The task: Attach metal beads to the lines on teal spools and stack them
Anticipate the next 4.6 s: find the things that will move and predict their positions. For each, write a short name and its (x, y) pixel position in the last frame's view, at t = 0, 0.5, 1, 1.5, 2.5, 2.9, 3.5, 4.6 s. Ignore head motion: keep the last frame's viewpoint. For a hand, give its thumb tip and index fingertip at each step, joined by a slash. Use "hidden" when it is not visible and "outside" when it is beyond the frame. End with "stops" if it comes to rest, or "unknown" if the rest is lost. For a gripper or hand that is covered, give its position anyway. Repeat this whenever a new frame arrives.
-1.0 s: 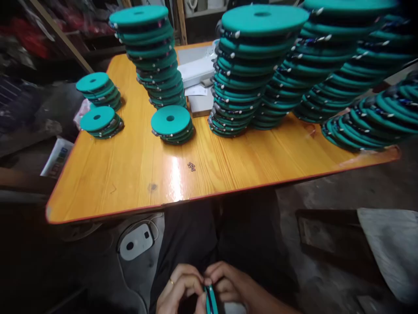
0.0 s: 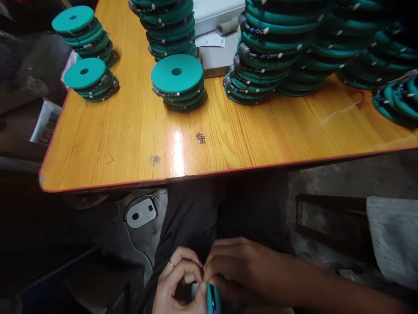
teal foam spool: (213, 299) (212, 303) (211, 302) (208, 271) (174, 61) stops
teal foam spool: (85, 73) (85, 73) (85, 73) (85, 73) (66, 74) (46, 72) (247, 152) (293, 113)
left hand: (200, 277)/(199, 286) (205, 279)/(200, 290) (207, 294)/(201, 301) (220, 305)/(201, 238) outside/(5, 121) outside (177, 148)/(178, 125) (204, 156)/(206, 148)
right hand: (213, 282)/(210, 283) (215, 294)/(216, 291) (226, 297)/(207, 295) (229, 283)/(210, 251) (74, 77)/(73, 76) (43, 86)/(34, 77) (292, 188)/(233, 179) (230, 159)/(218, 163)

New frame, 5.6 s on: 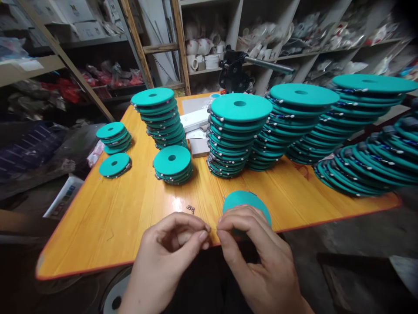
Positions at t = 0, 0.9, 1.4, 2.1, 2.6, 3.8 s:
small metal swivel bead: (210, 229) (209, 234) (208, 235) (209, 239) hidden (231, 226)
left hand: (206, 234)/(204, 235) (206, 233)/(196, 226) (206, 235)/(197, 227) (205, 232)/(191, 230) (232, 235)/(242, 229) (228, 229)/(237, 229)
right hand: (224, 229)/(221, 238) (222, 231)/(221, 240) (218, 234)/(216, 243) (221, 241)/(213, 239) (237, 233)/(230, 232) (244, 226)/(239, 231)

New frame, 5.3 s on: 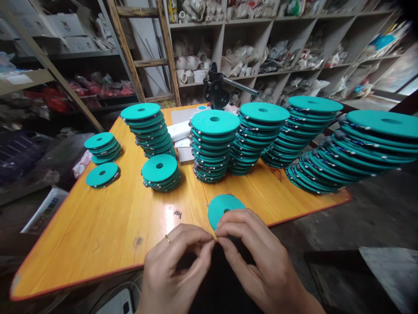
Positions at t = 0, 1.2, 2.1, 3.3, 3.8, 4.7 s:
teal foam spool: (227, 212) (211, 235) outside outside outside outside
left hand: (207, 244)/(213, 247) (191, 258)/(198, 269) outside outside outside outside
right hand: (225, 239)/(221, 240) (210, 258)/(212, 207) outside outside outside outside

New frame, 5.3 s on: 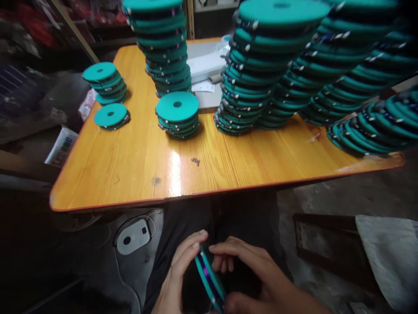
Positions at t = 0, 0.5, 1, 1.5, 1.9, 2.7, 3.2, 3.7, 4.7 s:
teal foam spool: (210, 277) (194, 156) (171, 103) stops
teal foam spool: (111, 115) (111, 115) (111, 115) (121, 135) (201, 189) (239, 158) (236, 154) stops
left hand: (212, 312)/(194, 250) (131, 256)/(79, 199) (110, 136)/(83, 102) (125, 143)/(100, 98) (174, 204)/(183, 173) (200, 180)/(204, 186) (188, 163)/(189, 160) (188, 160)/(189, 164) (207, 170)/(201, 173)
right hand: (222, 303)/(212, 253) (201, 190)/(189, 158) (169, 120)/(161, 108) (170, 176)/(128, 153) (212, 215)/(182, 196) (255, 175)/(233, 160) (221, 175)/(214, 181) (221, 171)/(214, 177) (220, 166)/(217, 173)

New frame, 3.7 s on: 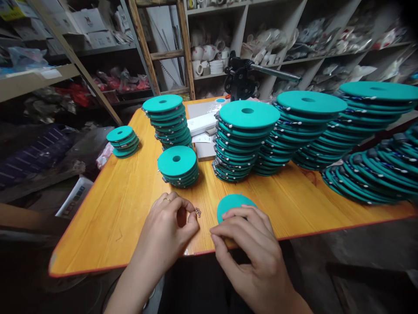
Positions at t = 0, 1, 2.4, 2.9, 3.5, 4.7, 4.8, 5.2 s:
small metal swivel bead: hidden (211, 229) (209, 230) (208, 229) hidden hidden (219, 232) (225, 236)
left hand: (190, 212)/(191, 216) (208, 229)/(203, 233) (210, 231)/(208, 231) (210, 233)/(208, 232) (205, 232)/(199, 240) (220, 238)/(222, 222) (223, 236)/(229, 232) (219, 235)/(224, 241)
right hand: (221, 231)/(215, 240) (221, 226)/(217, 234) (219, 228)/(217, 236) (217, 228)/(215, 235) (218, 235)/(211, 224) (228, 234)/(220, 234) (231, 234)/(223, 234) (237, 236)/(230, 240)

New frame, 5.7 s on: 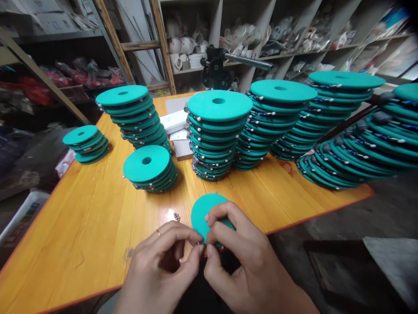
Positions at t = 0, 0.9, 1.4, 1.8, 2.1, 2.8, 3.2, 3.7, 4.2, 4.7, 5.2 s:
teal foam spool: (211, 217) (211, 217) (211, 217) (211, 217) (215, 221) outside outside outside outside outside outside
small metal swivel bead: (202, 243) (202, 246) (201, 251) (200, 255) hidden hidden hidden hidden hidden hidden hidden
left hand: (200, 245)/(201, 248) (197, 245)/(199, 253) (197, 251)/(200, 256) (191, 252)/(192, 266) (190, 255)/(194, 267) outside outside outside outside outside outside
right hand: (219, 247)/(212, 253) (215, 243)/(204, 251) (212, 247)/(201, 249) (220, 245)/(213, 246) (223, 253)/(232, 202) outside/(213, 288) outside outside outside outside outside

